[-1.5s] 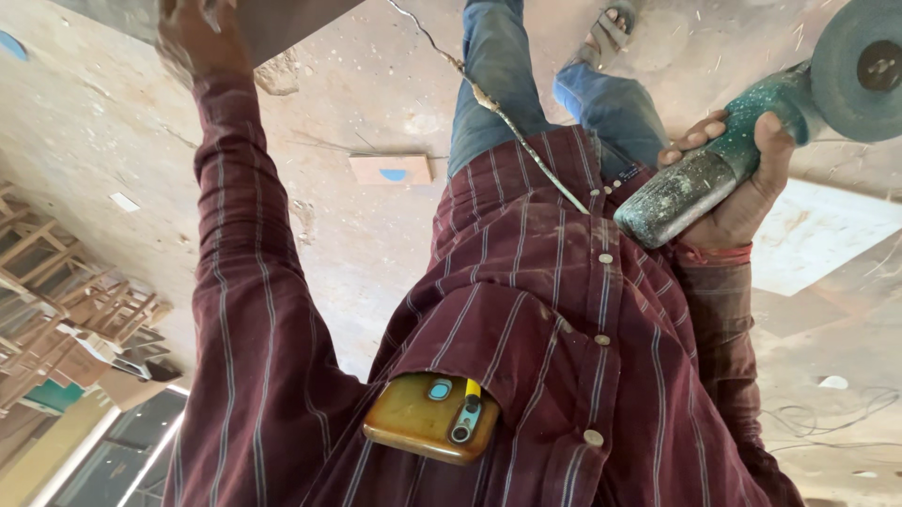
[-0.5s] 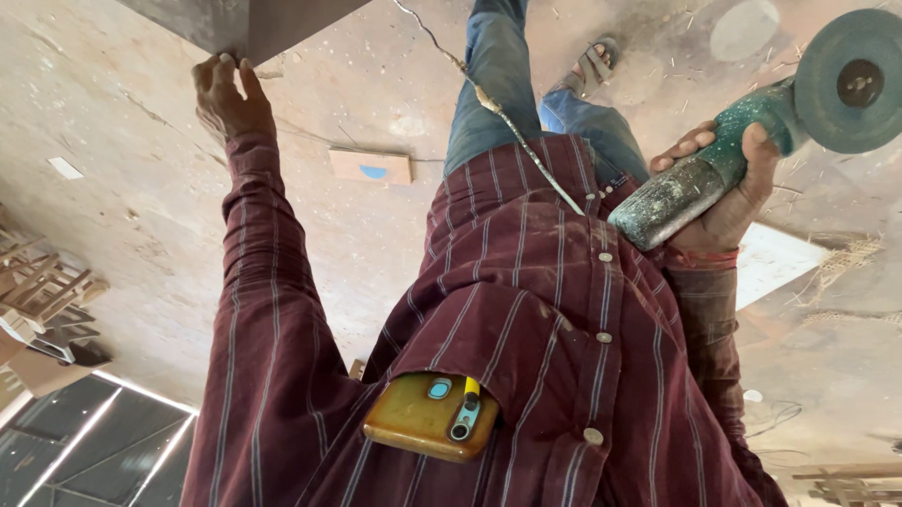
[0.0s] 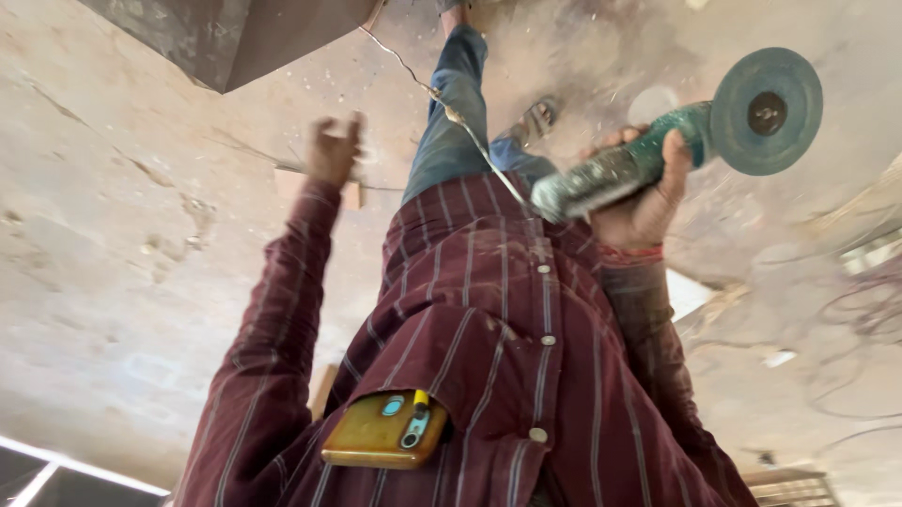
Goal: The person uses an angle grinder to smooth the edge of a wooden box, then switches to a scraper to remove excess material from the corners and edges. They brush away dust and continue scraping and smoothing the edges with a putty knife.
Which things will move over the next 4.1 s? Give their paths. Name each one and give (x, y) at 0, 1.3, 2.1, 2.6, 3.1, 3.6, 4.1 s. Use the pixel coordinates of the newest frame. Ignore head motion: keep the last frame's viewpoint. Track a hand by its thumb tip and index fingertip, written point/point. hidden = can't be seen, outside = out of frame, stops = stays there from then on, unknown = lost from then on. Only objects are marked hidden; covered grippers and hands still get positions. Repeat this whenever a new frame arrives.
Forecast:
green angle grinder with cord: (669, 148) outside hidden hidden hidden hidden outside
right hand: (679, 137)/(646, 130) outside unknown

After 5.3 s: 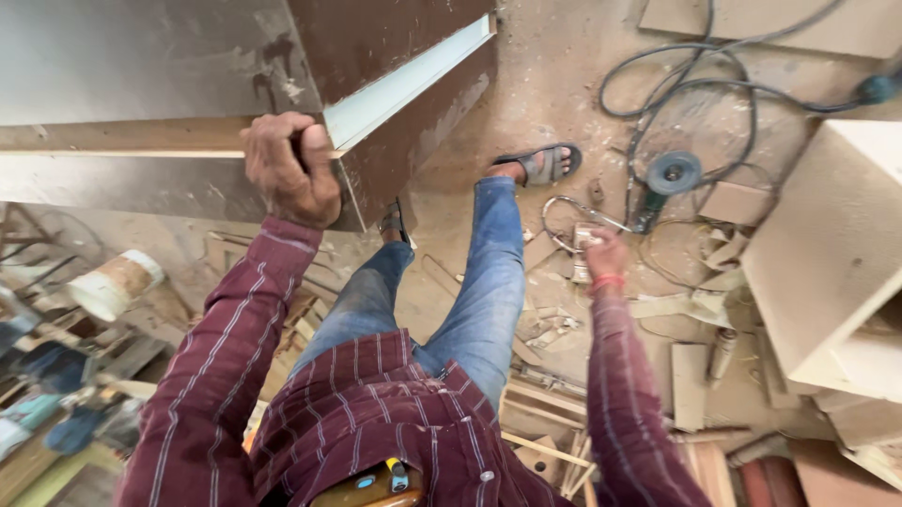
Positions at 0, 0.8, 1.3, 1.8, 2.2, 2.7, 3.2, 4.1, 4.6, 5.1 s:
left hand: (319, 130)/(308, 130) (376, 127)/(357, 115) (294, 196)/(237, 171) (367, 358)/(370, 353) (367, 343)/(379, 337) (304, 339)/(320, 334) (280, 329)/(299, 321) unknown
right hand: (578, 231)/(586, 207) (514, 334)/(522, 330) (511, 361)/(527, 349) (440, 305)/(467, 284) (303, 210)/(304, 157) (166, 167)/(109, 114) (125, 231)/(104, 218) (112, 296)/(117, 273) (105, 263)/(127, 255) (110, 275)/(119, 257)

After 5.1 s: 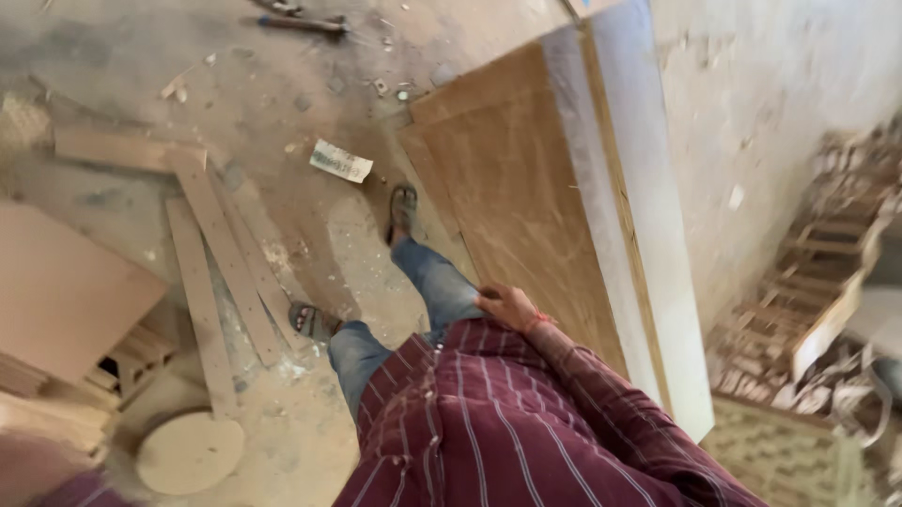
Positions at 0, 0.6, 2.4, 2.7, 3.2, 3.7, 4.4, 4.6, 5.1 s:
metal chisel with pale handle: hidden (531, 117) (585, 89) (593, 31) (597, 26) (610, 12) (613, 13) (610, 12) (605, 11)
left hand: (44, 336)/(36, 335) (520, 97)/(548, 67) unknown
right hand: (476, 298)/(477, 289) (518, 125)/(505, 125) (569, 80)/(568, 95) (582, 37)/(585, 46) (569, 31)/(574, 48) (591, 13)/(599, 27) (591, 9)/(598, 22) stops

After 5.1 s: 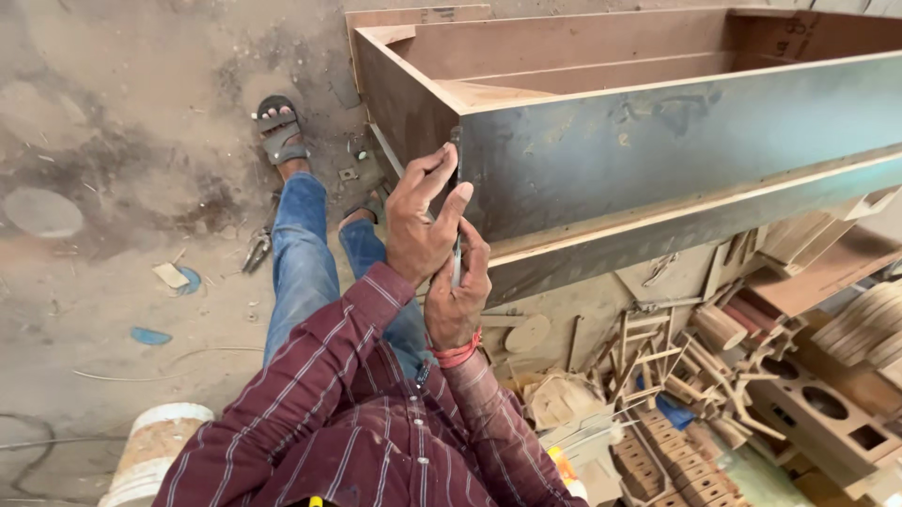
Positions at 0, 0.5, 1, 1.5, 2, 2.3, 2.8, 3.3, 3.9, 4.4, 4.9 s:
metal chisel with pale handle: (457, 204) (453, 209) (452, 210) (461, 193) (462, 196) (466, 194) (465, 191) (464, 188) (467, 188) (514, 210) (526, 234)
left hand: (465, 186)/(454, 147) (463, 188)/(451, 150) (459, 182)/(443, 144) (464, 177)/(449, 140) (466, 174)/(453, 136) (468, 172)/(455, 133) (470, 175)/(458, 137) (470, 176)/(458, 140) (472, 165)/(459, 129) (456, 143)/(426, 94) (464, 134)/(456, 104)
right hand: (452, 250)/(461, 218) (446, 249)/(460, 218) (453, 238)/(456, 200) (457, 237)/(461, 202) (458, 235)/(462, 197) (461, 234)/(464, 197) (460, 237)/(465, 201) (462, 239)/(468, 203) (463, 230)/(466, 193) (506, 245)/(520, 204) (524, 264)/(527, 232)

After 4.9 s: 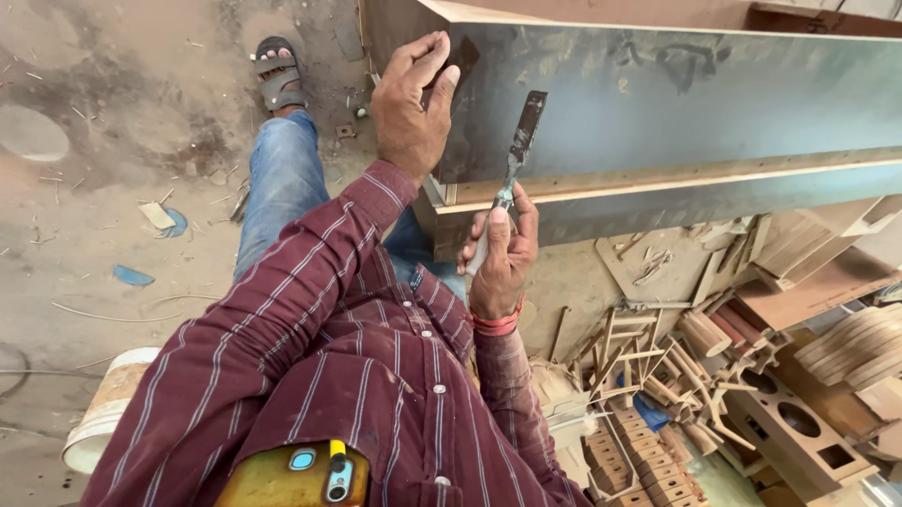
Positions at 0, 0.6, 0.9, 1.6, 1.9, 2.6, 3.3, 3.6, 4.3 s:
metal chisel with pale handle: (507, 183) (505, 196) (509, 202) (514, 241) (497, 274) (515, 306) (303, 285) (191, 128) outside
left hand: (453, 69)/(447, 34) (439, 180)/(444, 159) (435, 175)/(440, 154) (430, 228)/(425, 175) (428, 256)/(424, 200) (423, 222)/(434, 211) (398, 9)/(465, 23) outside/(469, 29) (495, 60)/(507, 85)
right hand: (501, 212)/(509, 183) (497, 224)/(506, 196) (501, 230)/(509, 203) (502, 262)/(514, 239) (487, 294)/(498, 274) (506, 323)/(511, 304) (294, 284)/(285, 274) (174, 120)/(184, 106) outside

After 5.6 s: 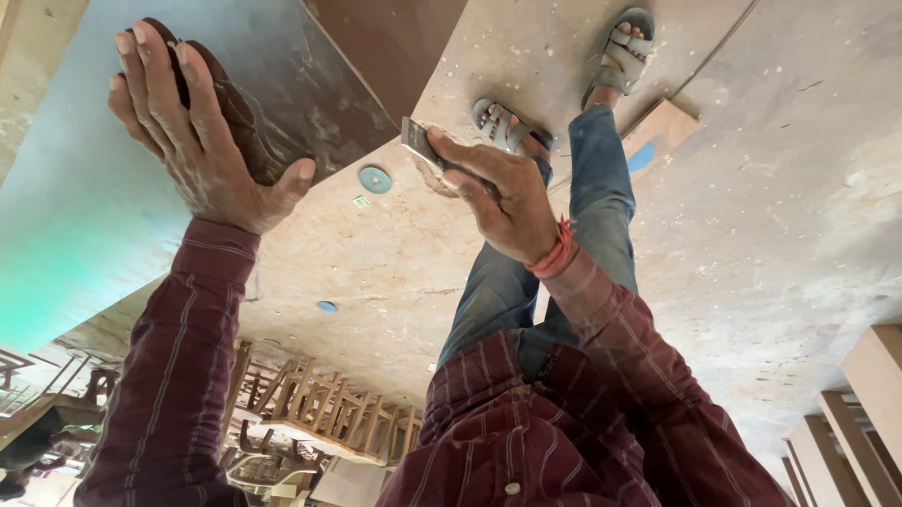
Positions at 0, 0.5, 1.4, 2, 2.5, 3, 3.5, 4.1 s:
metal chisel with pale handle: (440, 158) (440, 165) (462, 143) (468, 138) (471, 135) (490, 143) (585, 160) (581, 149)
left hand: (314, 161)/(183, 54) (314, 159)/(188, 55) (313, 140)/(171, 31) (380, 135)/(248, 26) (363, 129)/(252, 33) (333, 128)/(236, 36) (302, 157)/(173, 52) (296, 180)/(148, 71)
right hand: (454, 177)/(439, 136) (442, 181)/(437, 144) (466, 161)/(458, 118) (465, 158)/(461, 118) (470, 153)/(467, 117) (483, 159)/(479, 134) (578, 167)/(568, 146) (579, 156)/(569, 152)

